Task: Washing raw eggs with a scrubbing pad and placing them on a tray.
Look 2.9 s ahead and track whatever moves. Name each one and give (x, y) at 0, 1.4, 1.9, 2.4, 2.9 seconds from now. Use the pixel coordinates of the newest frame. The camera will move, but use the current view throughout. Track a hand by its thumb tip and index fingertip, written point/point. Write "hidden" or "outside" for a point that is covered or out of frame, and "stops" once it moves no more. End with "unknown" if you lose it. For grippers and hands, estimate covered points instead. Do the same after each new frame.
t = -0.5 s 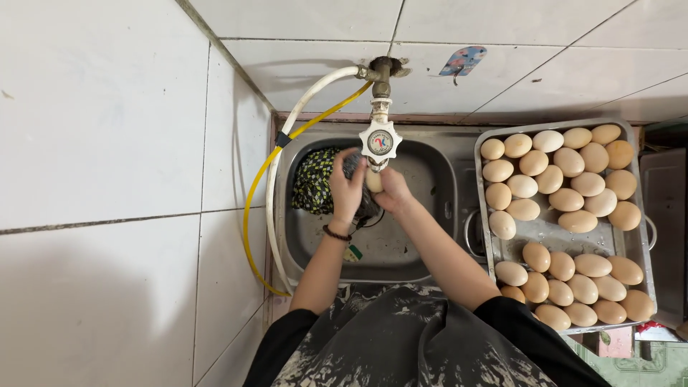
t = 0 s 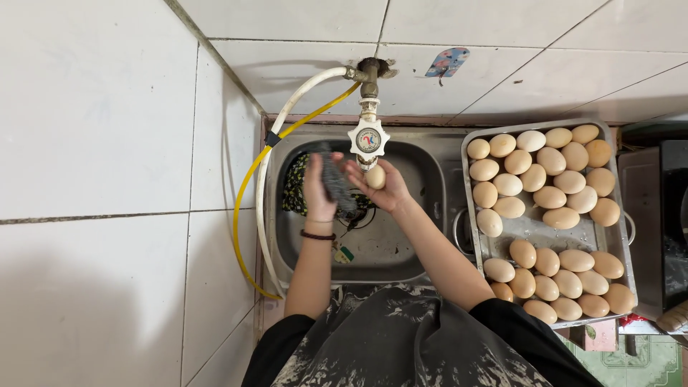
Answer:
gray scrubbing pad: (335, 181) (338, 190) (372, 187) (351, 168) (350, 193)
left hand: (317, 156)/(328, 152) (330, 162)/(327, 159) (379, 183)/(366, 167) (367, 165)/(355, 157) (350, 180)/(345, 166)
right hand: (375, 158)/(359, 156) (361, 169)/(352, 165) (377, 159)/(363, 162) (374, 160)/(359, 161) (376, 160)/(361, 170)

